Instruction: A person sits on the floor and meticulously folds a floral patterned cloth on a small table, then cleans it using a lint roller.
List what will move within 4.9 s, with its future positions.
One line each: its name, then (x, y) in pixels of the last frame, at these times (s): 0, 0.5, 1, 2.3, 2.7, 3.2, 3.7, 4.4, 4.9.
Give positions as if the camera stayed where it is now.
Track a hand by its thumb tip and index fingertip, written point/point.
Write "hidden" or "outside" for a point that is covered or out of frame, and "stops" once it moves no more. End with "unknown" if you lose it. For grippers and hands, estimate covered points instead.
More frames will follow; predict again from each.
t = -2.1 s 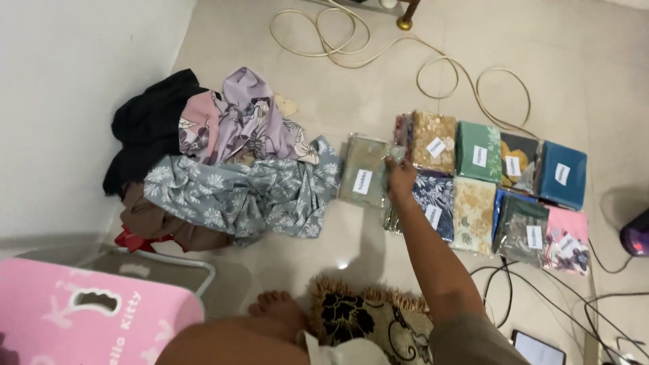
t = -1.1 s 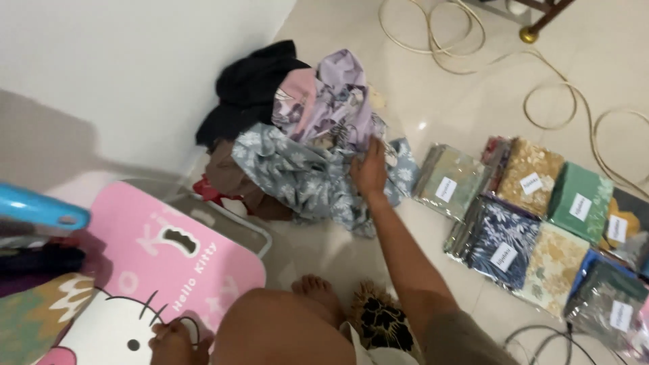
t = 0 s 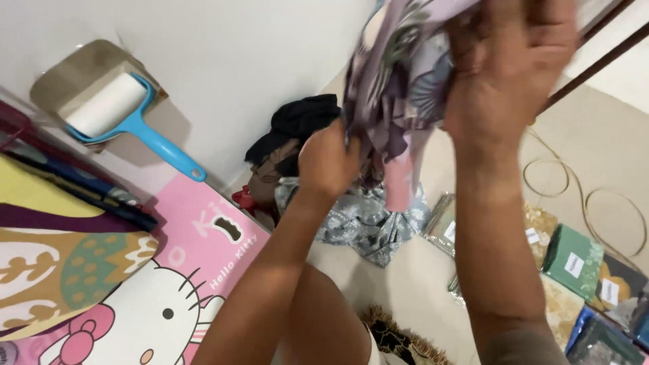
lilac floral cloth: (398, 86) (360, 97) outside outside outside outside outside outside outside
left hand: (355, 143)/(340, 130) outside outside outside outside outside outside outside outside
right hand: outside (392, 131)/(421, 86) (307, 351)/(279, 338) (101, 323)/(103, 287) (82, 361)/(54, 323) outside (90, 360)/outside (147, 330)/(123, 333) (156, 319)/(135, 330)

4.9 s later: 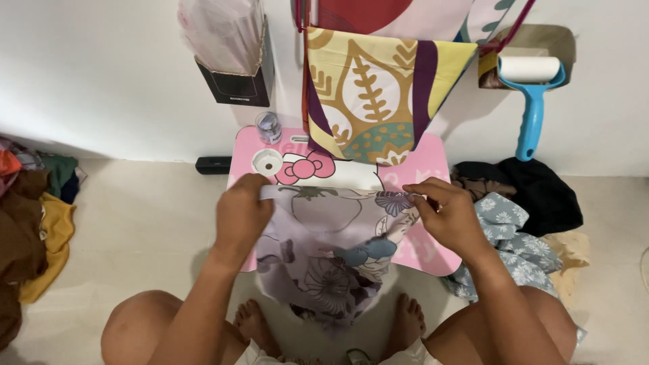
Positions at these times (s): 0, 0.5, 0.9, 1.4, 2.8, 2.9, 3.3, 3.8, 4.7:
lilac floral cloth: (327, 251) (334, 237) (335, 259) (335, 249) (325, 256) (325, 251) (311, 228) (321, 242) (321, 260)
left hand: (262, 200)/(267, 186) (188, 198)/(203, 177) (312, 212)/(326, 200) (305, 204)/(310, 195) (327, 198)/(331, 195) (315, 184)/(320, 181) (257, 152)/(258, 152) (299, 190)/(307, 168) (335, 208)/(345, 180)
right hand: (414, 199)/(404, 192) (527, 172)/(525, 160) (375, 239)/(370, 201) (382, 212)/(386, 218) (371, 216)/(362, 220) (376, 214)/(370, 214) (399, 222)/(397, 225) (384, 210)/(372, 205) (346, 221)/(341, 218)

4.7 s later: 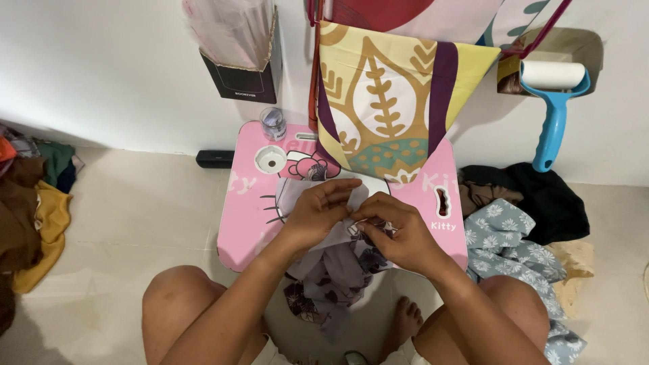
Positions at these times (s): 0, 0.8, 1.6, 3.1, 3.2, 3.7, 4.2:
lilac floral cloth: (330, 266) (327, 266) (330, 262) (376, 273) (378, 263) (371, 255) (351, 323)
left hand: (346, 212)/(358, 182) (345, 189)/(352, 178) (364, 223)/(361, 205) (330, 249)/(307, 242) (309, 233)/(287, 229) (217, 190)/(213, 200) (76, 188)/(64, 228)
right hand: (359, 226)/(353, 223) (355, 228)/(349, 228) (371, 213)/(363, 210) (539, 245)/(557, 230) (571, 233)/(591, 220) (601, 197)/(624, 194) outside

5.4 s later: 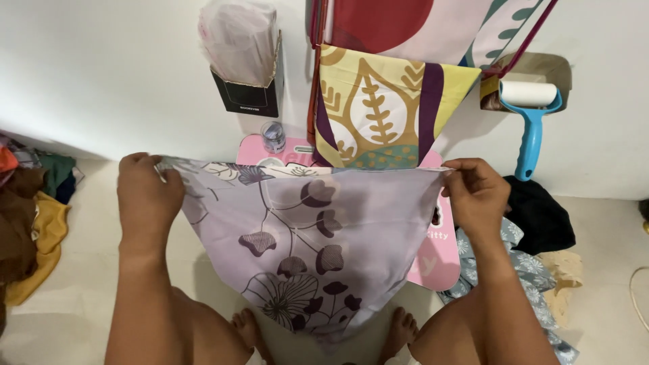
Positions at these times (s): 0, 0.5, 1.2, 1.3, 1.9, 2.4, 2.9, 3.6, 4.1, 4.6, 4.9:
lilac floral cloth: (314, 238) (311, 264) (314, 260) (314, 261) (309, 247) (302, 228) (315, 220) (314, 236) (264, 229) (295, 251) (281, 251)
left hand: (168, 176)/(164, 164) (353, 210)/(355, 174) (357, 186)/(360, 184) (356, 184)/(358, 181) (313, 159)/(315, 156) (246, 96)/(238, 81) (281, 77)/(274, 68) (314, 134)/(310, 122) (30, 117)/(52, 105) (20, 129)/(49, 126) (3, 151)/(50, 131)
right hand: (449, 174)/(448, 167) (376, 203)/(378, 181) (361, 213)/(368, 213) (363, 217)/(367, 217) (380, 245)/(378, 246) (387, 286)/(369, 286) (387, 218)/(374, 203) (348, 242)/(354, 247) (412, 259)/(411, 262) (465, 268)/(454, 262) (433, 284)/(425, 279)

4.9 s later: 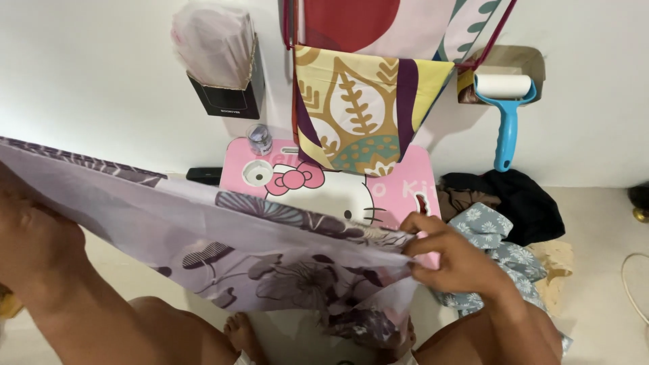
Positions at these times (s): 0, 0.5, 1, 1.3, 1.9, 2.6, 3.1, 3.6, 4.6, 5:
lilac floral cloth: (259, 248) (246, 253) (242, 250) (238, 246) (257, 246) (276, 235) (314, 266) (309, 267) (296, 270) (299, 267)
left hand: outside/(29, 146) outside/(19, 143) (7, 154)/(33, 148) outside/(33, 155) (76, 140)/(75, 138) (77, 149)/(76, 146) (329, 225)/(335, 199) (333, 222)/(336, 223) (340, 222)/(345, 221) (334, 217)/(338, 213)
right hand: (414, 273)/(407, 269) (411, 267)/(398, 264) (390, 253)/(376, 250) (382, 255)/(379, 250) (395, 249)/(400, 249) (410, 217)/(410, 208) (370, 230)/(369, 225) (353, 240)/(350, 229) (340, 238)/(334, 237) (353, 245)/(351, 245)

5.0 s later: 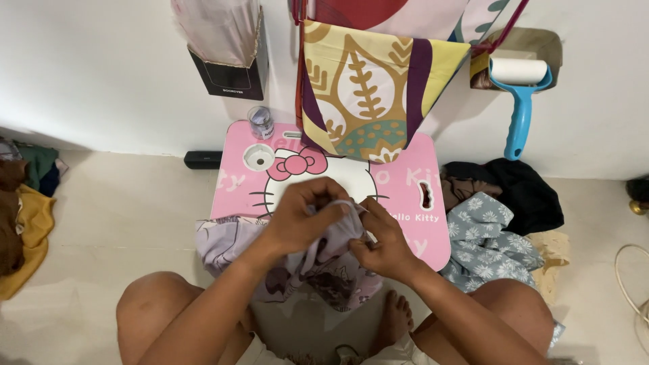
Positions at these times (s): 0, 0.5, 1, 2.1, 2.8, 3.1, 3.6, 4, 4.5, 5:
lilac floral cloth: (304, 259) (298, 242) (322, 242) (281, 252) (304, 235) (294, 237) (299, 239) (294, 254) (301, 240) (313, 237)
left hand: (342, 208)/(347, 204) (258, 161)/(259, 157) (259, 190)/(260, 185) (252, 167)/(253, 165) (242, 160)/(243, 157) (253, 164)/(254, 160) (291, 182)/(294, 174) (328, 220)/(333, 215) (293, 188)/(289, 182) (291, 195)/(284, 190)
right hand: (360, 237)/(358, 236) (376, 273)/(379, 273) (429, 249)/(432, 254) (368, 268)/(367, 273) (397, 238)/(403, 236) (368, 255)/(377, 246) (350, 248)/(356, 242) (341, 233)/(340, 216) (362, 219)/(353, 207) (383, 215)/(381, 210)

